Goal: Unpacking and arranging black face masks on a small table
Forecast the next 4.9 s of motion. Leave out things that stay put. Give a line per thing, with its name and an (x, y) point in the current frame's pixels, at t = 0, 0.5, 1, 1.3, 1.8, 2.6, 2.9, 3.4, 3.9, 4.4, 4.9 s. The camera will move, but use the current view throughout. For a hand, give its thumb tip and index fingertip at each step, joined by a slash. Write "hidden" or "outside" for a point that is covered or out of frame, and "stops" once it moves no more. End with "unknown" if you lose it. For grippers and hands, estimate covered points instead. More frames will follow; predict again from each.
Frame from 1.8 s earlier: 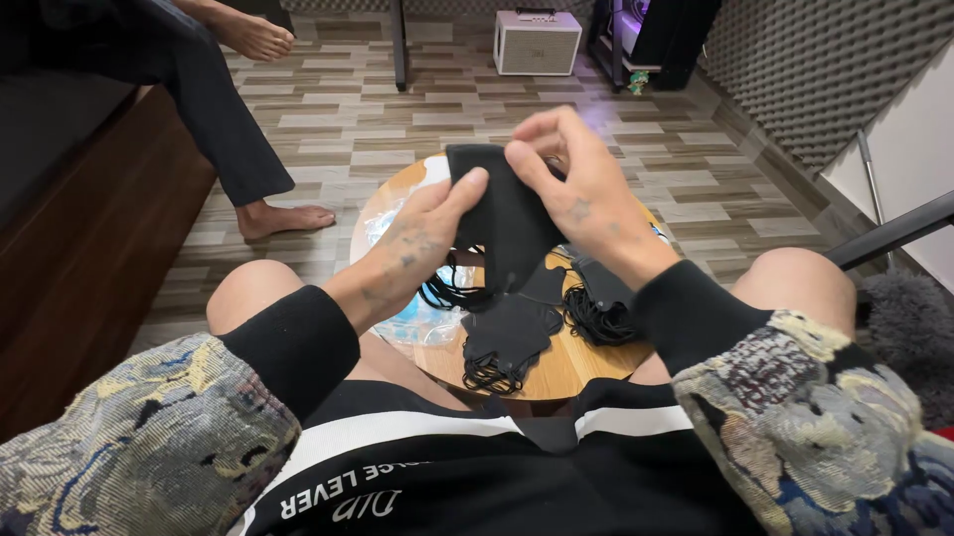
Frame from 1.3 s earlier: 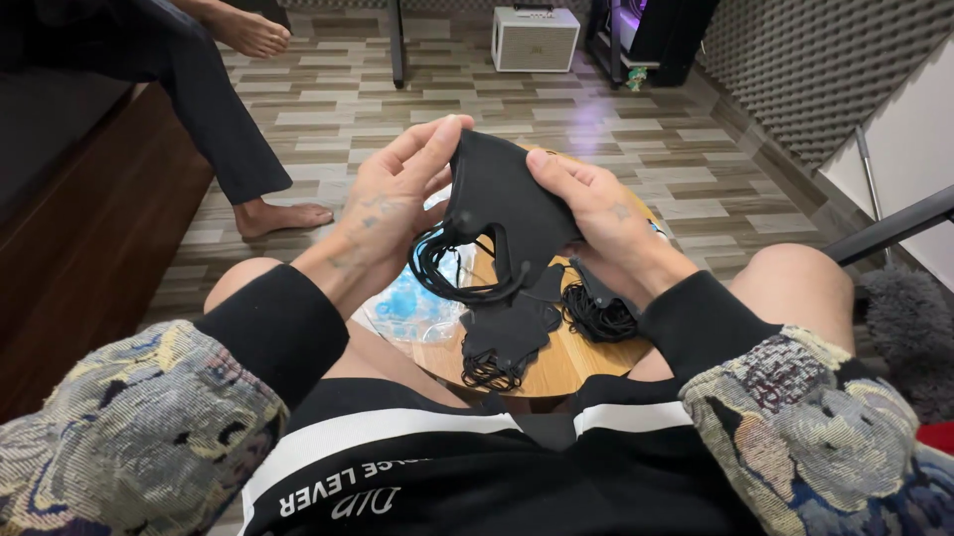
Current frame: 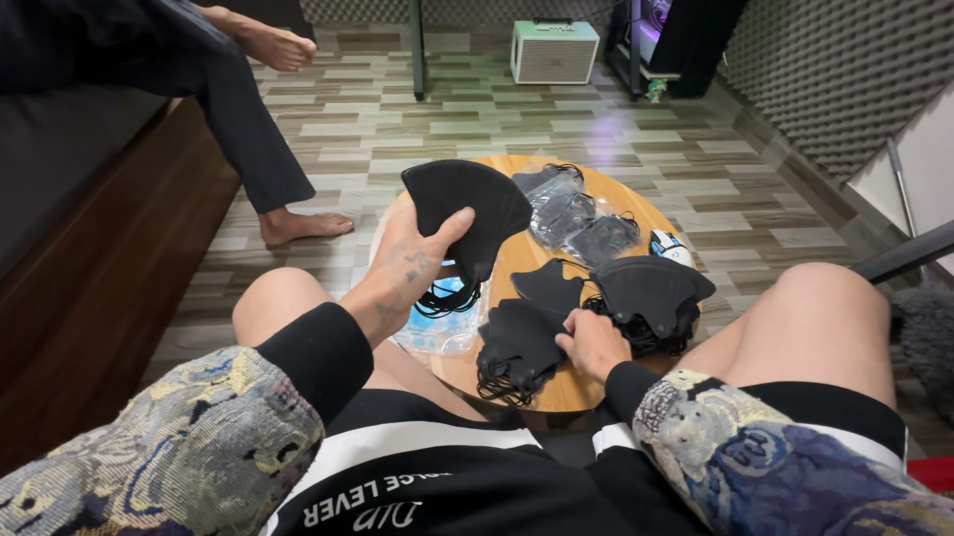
stack of black face masks: (470, 216) (467, 220) (513, 241) (523, 247) (526, 229) (497, 209) (465, 181) (459, 217) (456, 219) (488, 218) (519, 227)
black face mask: (525, 331) (534, 275) (528, 234) hidden hidden hidden hidden hidden hidden hidden hidden
black face mask: hidden hidden hidden hidden hidden hidden (516, 337) (542, 304) (565, 265) (533, 233) hidden
left hand: (476, 205)/(458, 199) (473, 210)/(455, 198) (517, 221)/(520, 233) (520, 200)/(543, 236) (520, 179)/(524, 202) (502, 177)/(493, 189) (473, 157)/(465, 173) (463, 189)/(454, 194) (457, 196)/(453, 202) (488, 199)/(497, 195) (504, 151)/(540, 190)
right hand: (557, 341)/(567, 333) (572, 240)/(556, 258) (512, 185)/(513, 173) (507, 186)/(514, 173) (551, 178)/(542, 191) (555, 168)/(527, 189) (529, 335)/(547, 324) (559, 321)/(574, 300) (590, 266)/(598, 240) (548, 197)/(557, 221) (508, 171)/(521, 154)

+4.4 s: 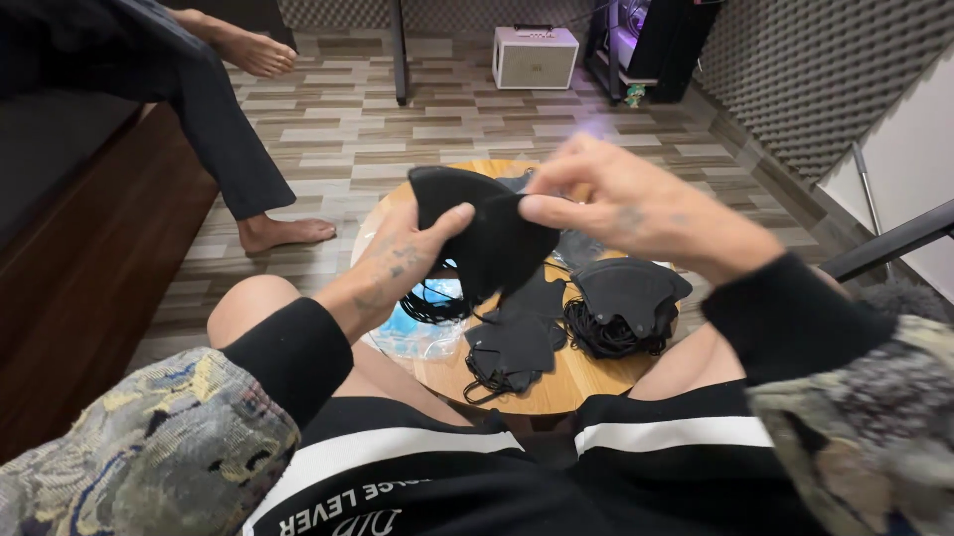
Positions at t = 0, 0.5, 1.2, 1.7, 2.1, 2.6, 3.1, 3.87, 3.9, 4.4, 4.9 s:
stack of black face masks: (465, 223) (496, 232) (527, 214) (549, 193) (547, 220) (594, 266) (578, 285) (532, 264) (530, 261) (567, 224) (552, 126)
clear plastic bag with blue print: (414, 320) (414, 320) (414, 320) (414, 320) (414, 320) (414, 320) (414, 320) (454, 169) (454, 170) (470, 174) (458, 163)
left hand: (465, 204)/(475, 200) (478, 158)/(516, 195) (465, 114)/(510, 121) (497, 94)/(529, 144) (545, 182)/(531, 195) (459, 268)/(433, 272) (392, 332)/(356, 300) (446, 210)/(450, 166) (446, 202)/(448, 166) (445, 161)/(435, 166) (474, 169)/(470, 172)
right hand: (523, 202)/(533, 226) (484, 177)/(497, 160) (565, 168)/(551, 211) (586, 155)/(587, 196) (603, 159)/(582, 175) (579, 233)/(589, 230) (571, 253)/(581, 255) (540, 233)/(529, 238) (540, 231)/(530, 233) (542, 204)/(547, 181) (536, 116)/(536, 83)

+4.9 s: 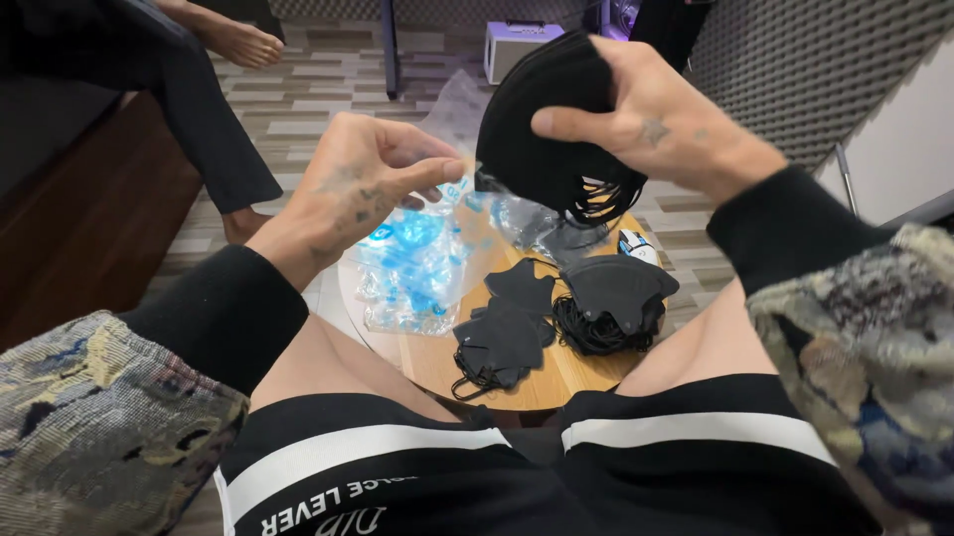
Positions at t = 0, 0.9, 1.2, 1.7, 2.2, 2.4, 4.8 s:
stack of black face masks: (549, 127) (483, 247) (525, 178) (512, 181) (486, 170) (469, 142) hidden
clear plastic bag with blue print: (455, 164) (468, 235) (510, 167) (525, 174) (498, 163) (459, 128) hidden
left hand: (470, 168)/(466, 171) (494, 161)/(455, 73) (460, 125)/(426, 114) (495, 147)/(510, 164) (477, 143)/(468, 139) (442, 123)/(432, 118) (376, 315)/(377, 296)
right hand: (533, 116)/(532, 83) (499, 236)/(527, 232) (535, 190)/(546, 206) (526, 182)/(526, 145) (558, 156)/(538, 158) (615, 137)/(593, 135) unknown

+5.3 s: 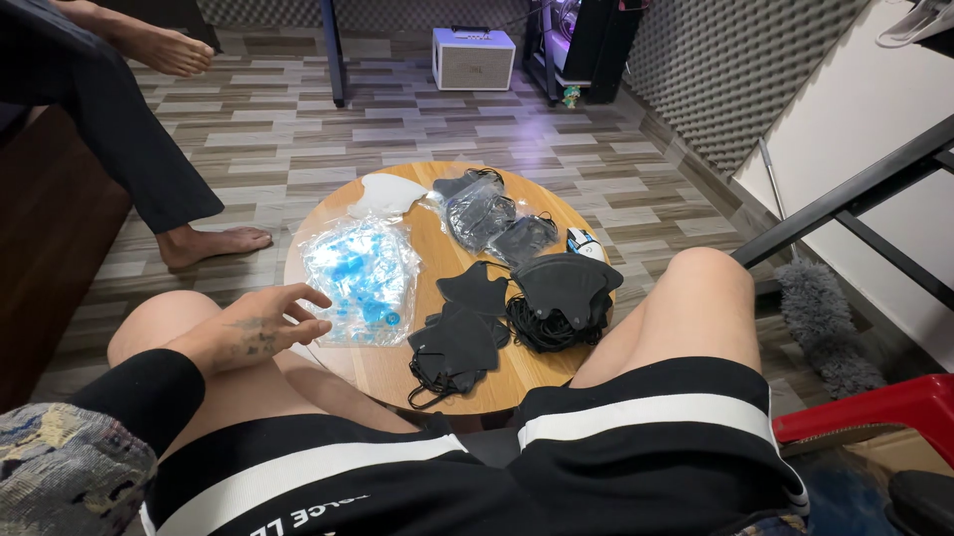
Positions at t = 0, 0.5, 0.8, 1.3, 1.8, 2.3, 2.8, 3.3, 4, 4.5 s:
bundle of black face masks: (565, 289) (565, 289) (565, 289) (565, 289) (565, 289) (557, 283) (518, 245) (422, 228) (484, 322) (457, 351)
left hand: (325, 324)/(330, 306) (331, 325)/(336, 308) (365, 320)/(366, 307) (508, 229)/(531, 279) (523, 144)/(581, 208) (480, 43)/(531, 84) (464, 181)/(444, 187) (417, 193)/(402, 193) (387, 208)/(326, 199) (408, 237)/(361, 221)

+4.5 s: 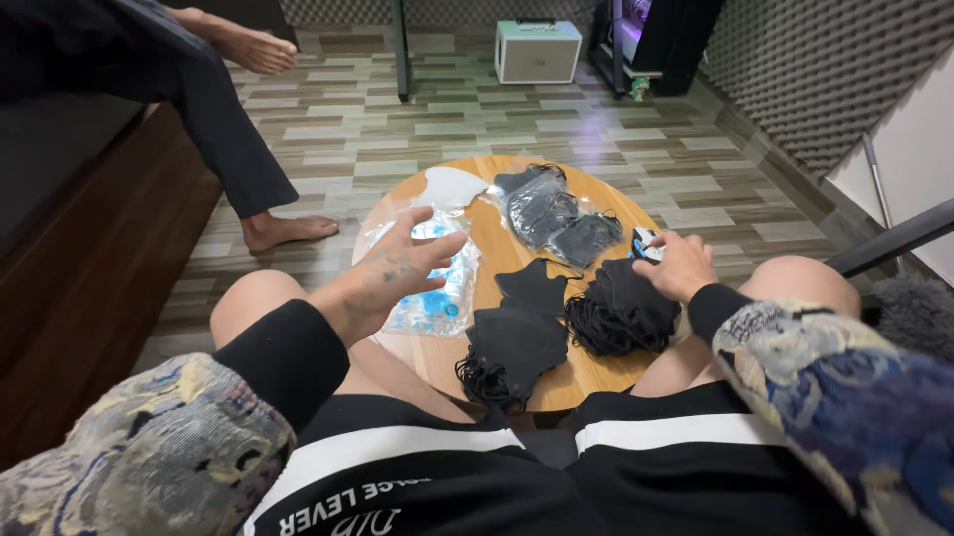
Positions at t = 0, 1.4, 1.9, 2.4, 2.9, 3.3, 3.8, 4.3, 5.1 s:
black face mask: hidden (512, 327) (527, 308) (478, 254) (442, 255) (441, 257) (443, 254) (481, 246) (483, 227)
black face mask: hidden hidden hidden hidden (510, 327) (524, 311) (531, 267) (500, 246) hidden
left hand: (469, 233)/(423, 215) (458, 275)/(432, 265) (462, 277)/(436, 266) (461, 241)/(461, 247) (424, 232)/(427, 239) (427, 239)/(431, 246) (430, 233)/(433, 241) (476, 218)/(487, 232) (480, 205)/(480, 213)
right hand: (630, 264)/(648, 247) (511, 337)/(518, 309) (534, 300)/(550, 288) (531, 249)/(523, 256) (530, 341)/(546, 304) (540, 325)/(555, 288) (558, 251)/(550, 242) (512, 222)/(512, 209) (524, 200)/(513, 201)

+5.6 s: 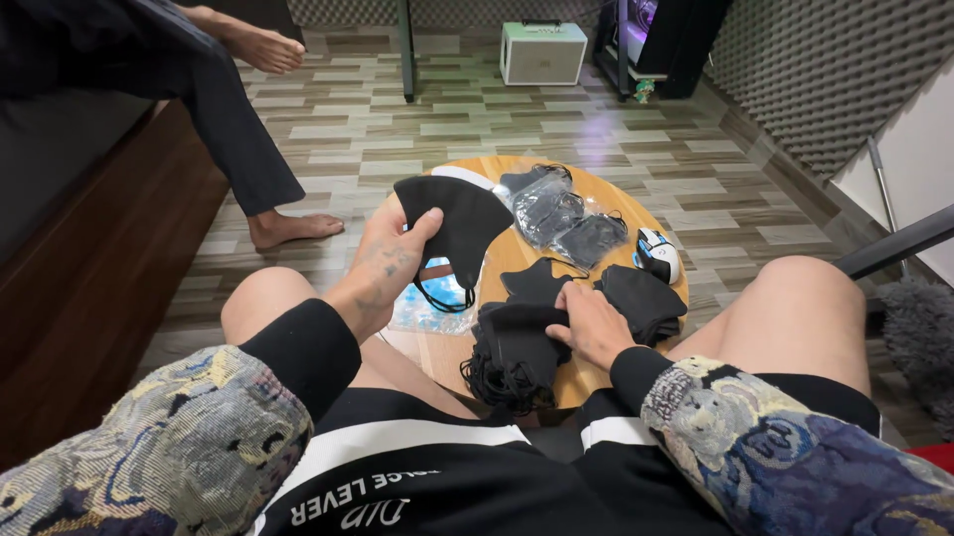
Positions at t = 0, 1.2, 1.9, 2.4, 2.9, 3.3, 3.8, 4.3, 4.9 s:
black face mask: (456, 223) (481, 236) (509, 227) (512, 234) (505, 237) (447, 234) (448, 235) (446, 239) (477, 228)
black face mask: (522, 323) (496, 233) hidden hidden hidden hidden hidden hidden hidden
black face mask: hidden hidden hidden hidden hidden (517, 329) (519, 325) (546, 279) (492, 225)
left hand: (440, 206)/(448, 202) (487, 213)/(486, 220) (472, 170)/(489, 186) (459, 162)/(471, 164) (500, 211)/(501, 217) (432, 214)/(431, 207) (435, 216)/(439, 214) (434, 218)/(432, 218) (460, 183)/(494, 212)
right hand: (549, 334)/(563, 310) (521, 217)/(530, 210) (537, 183)/(522, 188) (533, 196)/(517, 205) (535, 190)/(520, 211) (541, 331)/(551, 306) (539, 326)/(551, 310) (572, 249)/(561, 243) (519, 198)/(523, 192)

